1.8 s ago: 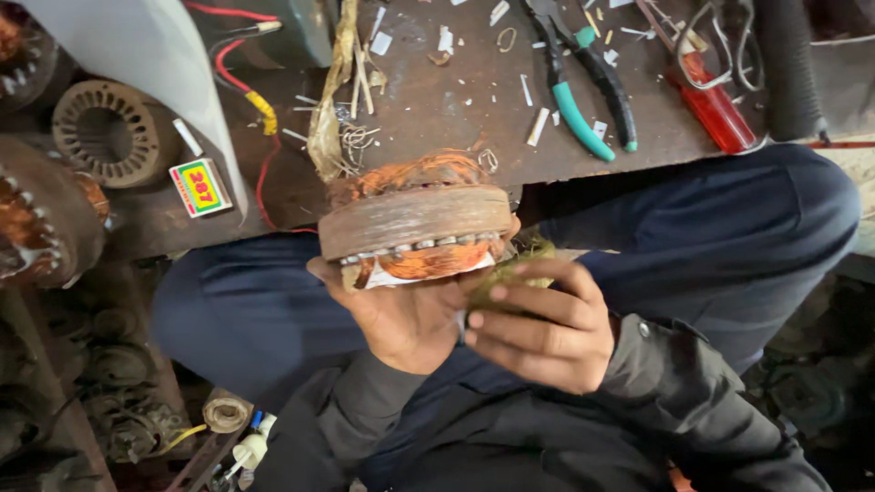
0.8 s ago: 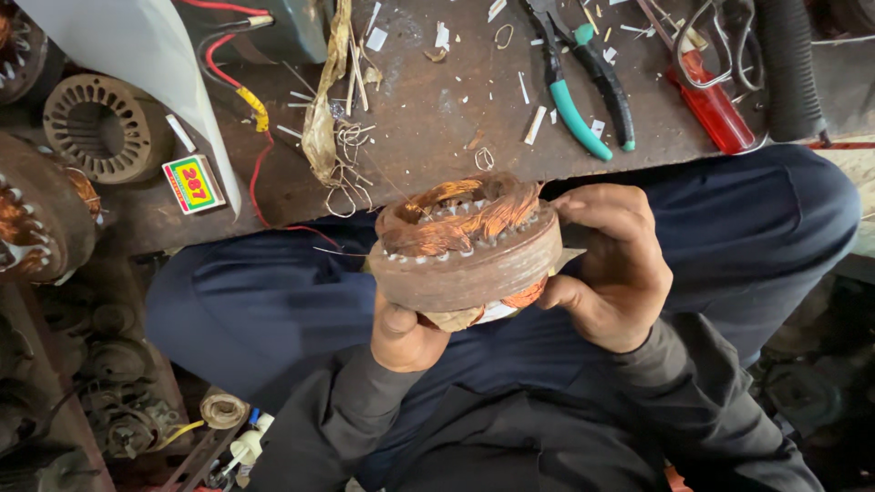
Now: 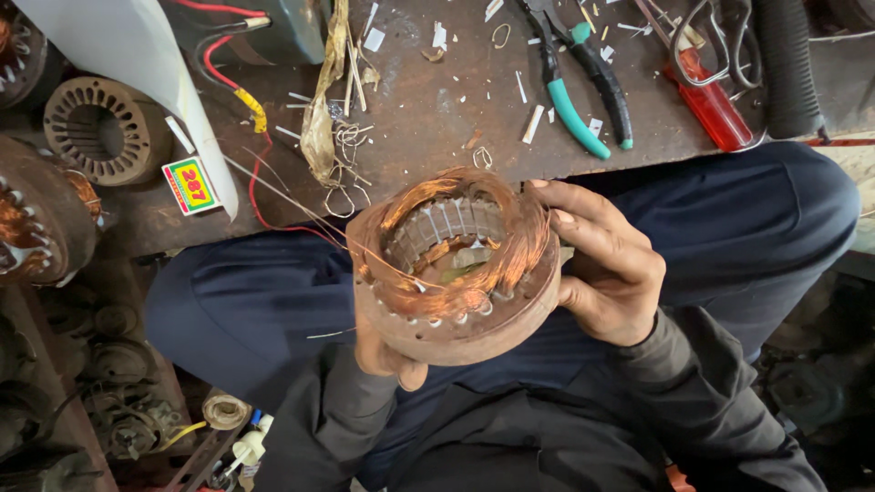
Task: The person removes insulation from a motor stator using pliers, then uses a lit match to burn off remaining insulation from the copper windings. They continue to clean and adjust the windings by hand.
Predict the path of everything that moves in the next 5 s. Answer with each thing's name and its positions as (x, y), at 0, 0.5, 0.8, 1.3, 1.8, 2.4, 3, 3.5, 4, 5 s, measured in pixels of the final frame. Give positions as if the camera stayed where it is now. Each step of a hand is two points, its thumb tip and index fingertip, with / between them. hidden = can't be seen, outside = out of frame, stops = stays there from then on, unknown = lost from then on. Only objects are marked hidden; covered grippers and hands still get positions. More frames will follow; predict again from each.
motor stator with copper windings: (455, 267) (457, 280) (471, 174) (469, 86) stops
left hand: (413, 382)/(389, 217) (407, 391)/(397, 200) (435, 288)/(394, 87) (457, 183)/outside (434, 182)/(375, 20) (466, 175)/(458, 168) (477, 169)/(470, 155) (476, 175)/(469, 159) (465, 167)/(465, 157) (473, 180)/(467, 163)
right hand: (544, 301)/(554, 211) (553, 395)/(557, 141) (547, 280)/(522, 72) (497, 165)/(522, 1) (525, 160)/(567, 36) (613, 111)/(622, 103) (514, 171)/(517, 136) (535, 191)/(505, 152) (520, 182)/(509, 154) (510, 169)/(521, 139)

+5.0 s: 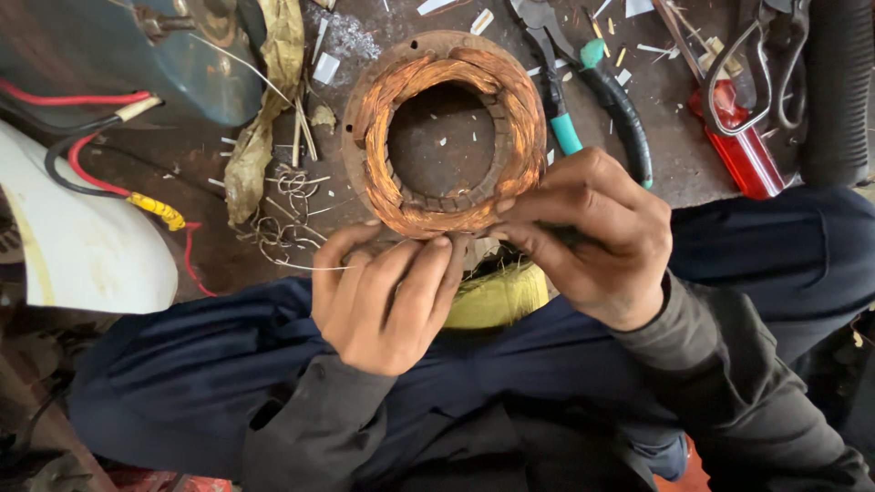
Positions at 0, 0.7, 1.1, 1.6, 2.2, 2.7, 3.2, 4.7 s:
left hand: (453, 240)/(442, 234) (433, 234)/(426, 240) (437, 259)/(430, 255) (417, 249)/(398, 250) (434, 245)/(438, 226) (403, 252)/(419, 245) (377, 237)/(395, 235) (412, 236)/(399, 244)
right hand: (498, 231)/(511, 205) (519, 228)/(544, 200) (466, 230)/(464, 221) (475, 246)/(471, 241) (494, 250)/(497, 249) (516, 246)/(523, 240) (516, 244)/(520, 238) (635, 178)/(644, 166)

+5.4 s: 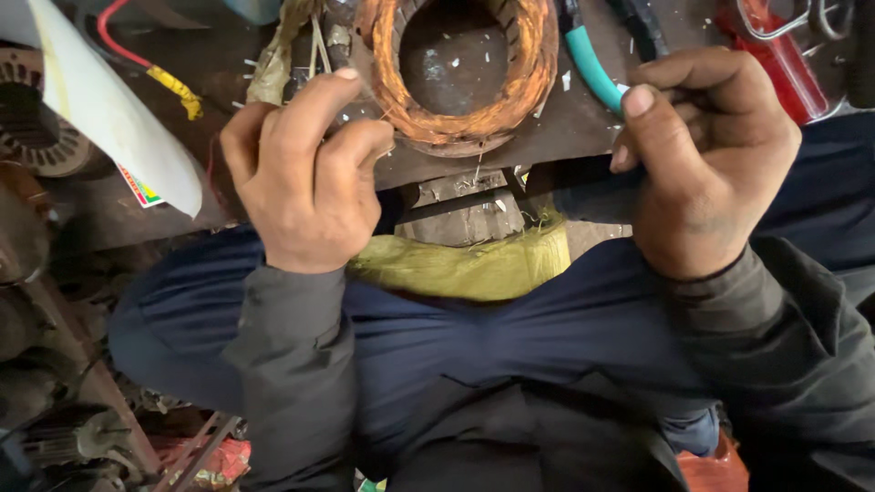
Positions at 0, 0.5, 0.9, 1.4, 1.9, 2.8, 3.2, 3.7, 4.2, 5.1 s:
left hand: (381, 129)/(373, 124) (388, 129)/(398, 113) (358, 95)/(388, 73) (349, 55)/(367, 29) (353, 55)/(344, 30) (393, 65)/(380, 47) (394, 55)/(378, 41) (377, 62)/(358, 50) (350, 87)/(342, 71) (358, 93)/(337, 68)
right hand: (642, 88)/(648, 84) (622, 103)/(634, 92) (604, 114)/(615, 99) (597, 108)/(611, 101) (581, 108)/(600, 97) (519, 121)/(525, 103) (539, 99)/(540, 79) (499, 162)/(488, 140) (495, 164)/(469, 139) (425, 46)/(373, 43)

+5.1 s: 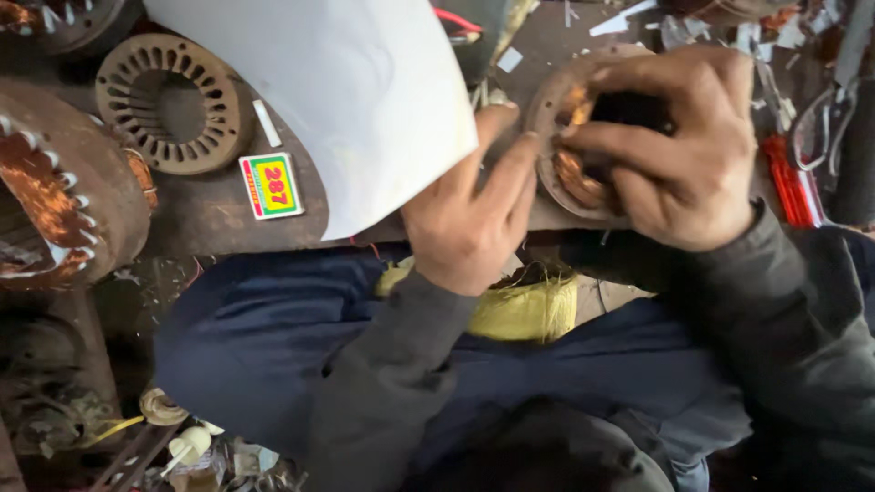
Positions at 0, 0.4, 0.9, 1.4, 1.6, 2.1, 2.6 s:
left hand: (525, 164)/(527, 143) (524, 166)/(525, 136) (529, 156)/(530, 139) (543, 171)/(535, 154) (549, 181)/(543, 165) (563, 231)/(574, 217) (549, 228)/(551, 219)
right hand: (615, 146)/(572, 133) (630, 137)/(589, 126) (636, 146)/(602, 143) (636, 156)/(599, 145) (639, 152)/(599, 143) (698, 145)/(629, 124) (700, 129)/(651, 105)

